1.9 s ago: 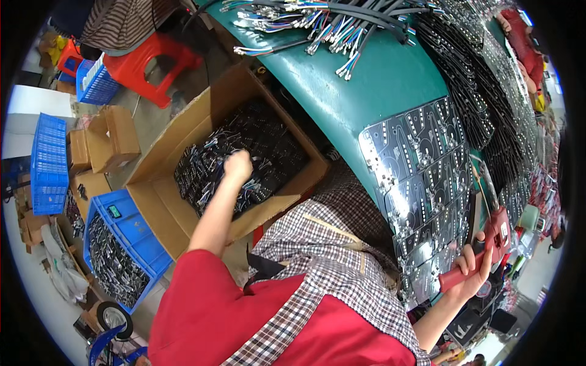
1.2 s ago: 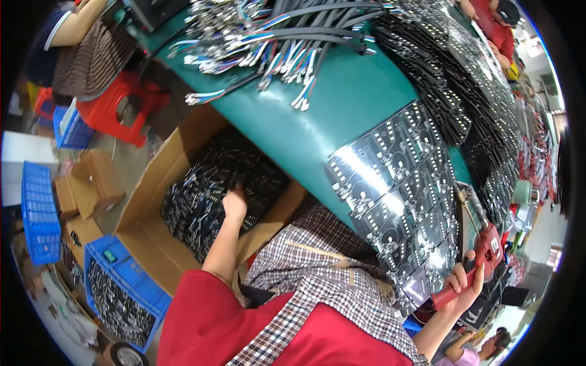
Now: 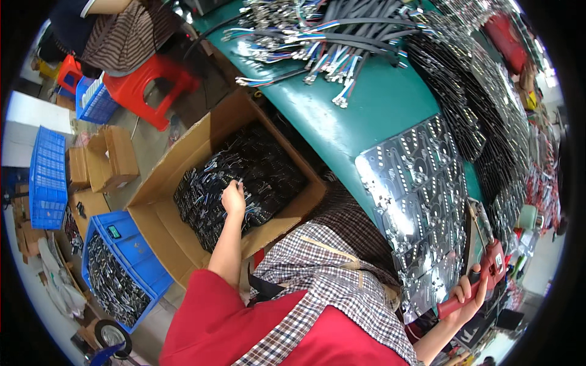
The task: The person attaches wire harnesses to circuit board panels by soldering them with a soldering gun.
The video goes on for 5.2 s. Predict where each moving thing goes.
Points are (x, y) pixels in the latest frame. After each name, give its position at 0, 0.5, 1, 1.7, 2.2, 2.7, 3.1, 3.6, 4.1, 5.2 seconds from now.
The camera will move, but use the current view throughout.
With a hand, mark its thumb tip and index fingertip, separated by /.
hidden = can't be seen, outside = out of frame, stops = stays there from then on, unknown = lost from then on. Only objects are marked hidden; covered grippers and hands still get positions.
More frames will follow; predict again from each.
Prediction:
red soldering gun: (493, 262) (494, 279) (472, 269) (425, 290) (423, 285) (422, 286) (419, 287) (413, 292) (418, 290) (405, 296)
black-sleeved wire harness: (239, 186) (225, 175) (336, 211) (311, 202) (309, 203) stops
black-sleeved wire harness: (240, 188) (219, 190) (329, 226) (333, 236) (333, 238) stops
left hand: (239, 187)/(236, 185) (240, 167)/(238, 168) (347, 209)/(358, 194) (345, 209)/(361, 198) (346, 211)/(361, 199) (348, 210)/(363, 198) (347, 209)/(363, 197) (347, 209)/(362, 197) (345, 211)/(361, 200) (339, 219)/(361, 199)
right hand: (486, 278)/(480, 262) (486, 293)/(482, 275) (459, 293)/(451, 265) (399, 304)/(405, 269) (393, 303)/(400, 275) (390, 303)/(398, 277) (384, 304)/(397, 273) (372, 305)/(393, 272) (381, 301)/(402, 266) (366, 307)/(381, 283)

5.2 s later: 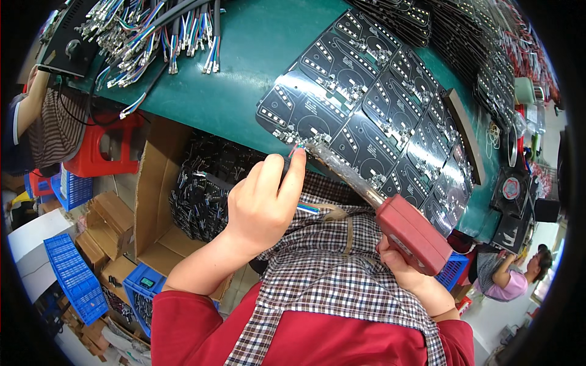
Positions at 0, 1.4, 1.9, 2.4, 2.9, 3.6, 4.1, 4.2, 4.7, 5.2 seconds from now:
red soldering gun: (411, 232) (412, 228) (484, 185) (465, 155) (452, 157) (448, 159) (443, 169) (441, 172) (446, 172) (442, 177)
black-sleeved wire harness: (240, 187) (250, 179) hidden hidden hidden hidden hidden hidden hidden hidden
black-sleeved wire harness: (291, 206) (297, 200) (225, 163) (268, 135) (281, 150) stops
left hand: (287, 181)/(297, 150) (296, 174)/(306, 147) (292, 129)/(276, 100) (311, 126)/(313, 105) (326, 131)/(334, 105) (326, 129)/(333, 105) (326, 129)/(333, 105) (325, 129)/(332, 105) (324, 129)/(333, 105) (314, 139)/(327, 104)
right hand: (371, 258)/(377, 226) (371, 253)/(382, 215) (469, 215)/(460, 166) (455, 180)/(437, 148) (441, 186)/(422, 151) (432, 191)/(421, 160) (424, 191)/(416, 167) (416, 199)/(412, 167) (423, 199)/(418, 155) (416, 207)/(409, 175)

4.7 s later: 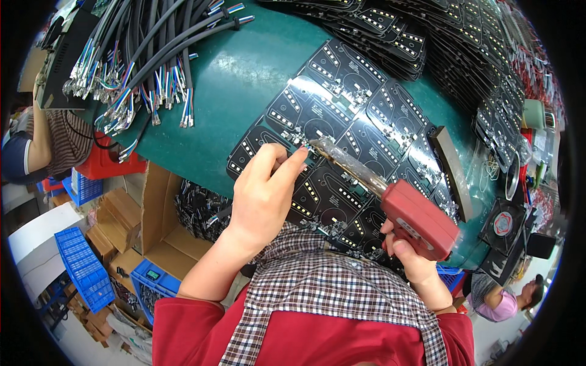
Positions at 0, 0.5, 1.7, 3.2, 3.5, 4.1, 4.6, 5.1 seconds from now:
red soldering gun: (418, 219) (415, 222) (413, 225) (432, 241) (468, 217) (413, 226) (403, 232) (432, 222)
black-sleeved wire harness: (254, 192) (255, 193) (254, 194) (253, 192) (254, 203) (250, 199) (250, 199) (249, 203)
left hand: (296, 170)/(303, 151) (286, 180)/(297, 149) (288, 182)/(302, 151) (291, 177)/(298, 150) (289, 189)/(300, 160) (286, 179)/(294, 160) (288, 180)/(294, 160) (287, 184)/(294, 165)
right hand: (385, 246)/(395, 194) (380, 250)/(382, 214) (377, 253)/(387, 212) (391, 264)/(402, 217) (441, 247)/(449, 190) (378, 255)/(390, 204) (366, 259)/(382, 212) (406, 251)/(409, 203)

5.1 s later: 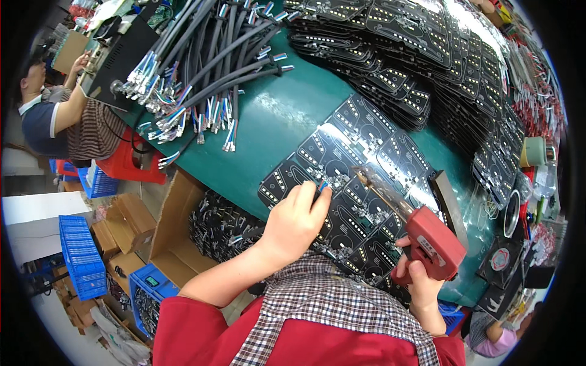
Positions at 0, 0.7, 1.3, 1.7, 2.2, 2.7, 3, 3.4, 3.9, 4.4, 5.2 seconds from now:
red soldering gun: (434, 242) (505, 328) (472, 182) (455, 192) (440, 203) (437, 206) (443, 207) (435, 217) (440, 220) (431, 226) (430, 232)
black-sleeved wire harness: hidden (227, 78) (298, 156) (301, 177) (292, 179) (291, 181) (289, 182) (289, 183) stops
left hand: (318, 206)/(326, 190) (267, 62)/(267, 61) (333, 145)/(337, 133) (332, 174)/(348, 150) (326, 175)/(340, 149) (325, 176)/(337, 151) (325, 176)/(335, 150) (326, 176)/(336, 151) (329, 173)/(336, 152) (330, 174)/(337, 155) (330, 178)/(342, 158)
right hand: (412, 263)/(415, 228) (489, 344)/(504, 318) (457, 202)/(457, 163) (440, 214)/(432, 181) (418, 230)/(416, 201) (416, 226)/(415, 204) (420, 230)/(419, 197) (402, 245)/(411, 208) (407, 247)/(414, 206) (395, 252)/(410, 207) (393, 255)/(410, 214)

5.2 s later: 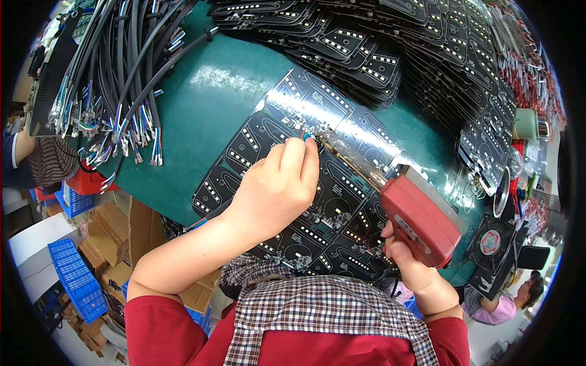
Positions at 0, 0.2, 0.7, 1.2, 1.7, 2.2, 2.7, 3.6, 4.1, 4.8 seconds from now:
red soldering gun: (418, 220) (418, 220) (457, 237) (461, 272) (402, 295) (389, 291) stops
black-sleeved wire harness: (244, 190) (247, 190) (254, 190) (271, 185) stops
black-sleeved wire harness: (152, 81) (152, 81) (152, 81) (158, 86) (229, 285) (240, 284) (244, 285) (255, 289) (259, 292) (262, 295)
left hand: (295, 168)/(306, 142) (298, 167)/(304, 143) (301, 166)/(308, 142) (214, 44)/(215, 42) (266, 262)/(283, 246) (277, 262)/(291, 243) (285, 258)/(295, 242) (287, 258)/(301, 237) (289, 256)/(302, 236) (292, 254)/(305, 233)
right hand: (378, 249)/(393, 198) (377, 248)/(392, 199) (435, 261)/(442, 213) (442, 289)/(457, 250) (377, 318)/(381, 273) (359, 309)/(373, 269) (357, 301)/(368, 267) (362, 300)/(359, 281) (354, 295)/(366, 269) (358, 294)/(370, 265)

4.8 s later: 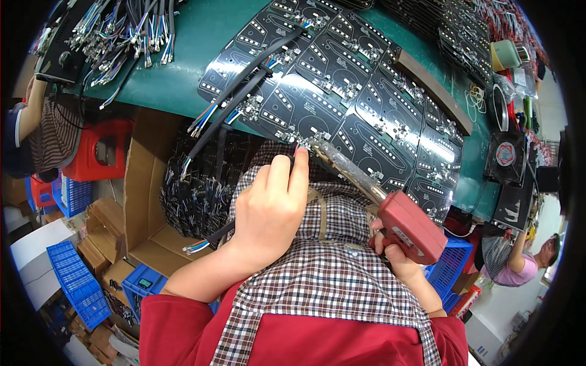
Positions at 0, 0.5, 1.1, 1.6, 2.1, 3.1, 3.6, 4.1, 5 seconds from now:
red soldering gun: (411, 227) (405, 224) (411, 224) (404, 226) (485, 199) (465, 163) (445, 158) (446, 164) (442, 174)
black-sleeved wire harness: (245, 210) (249, 210) (262, 200) (264, 208) (263, 208) (263, 208) hidden hidden hidden
black-sleeved wire harness: hidden hidden hidden hidden hidden (258, 127) (283, 165) stops
left hand: (288, 184)/(299, 149) (294, 182)/(302, 150) (294, 179)/(305, 147) (302, 180)/(310, 149) (273, 144)/(274, 121) (304, 97)/(330, 70) (308, 155)/(325, 113) stops
right hand: (377, 244)/(383, 205) (372, 244)/(372, 216) (376, 241)/(383, 205) (371, 246)/(381, 209) (473, 221)/(469, 184) (457, 184)/(445, 149) (436, 183)/(415, 154) (427, 196)/(418, 171) (422, 200)/(414, 161)

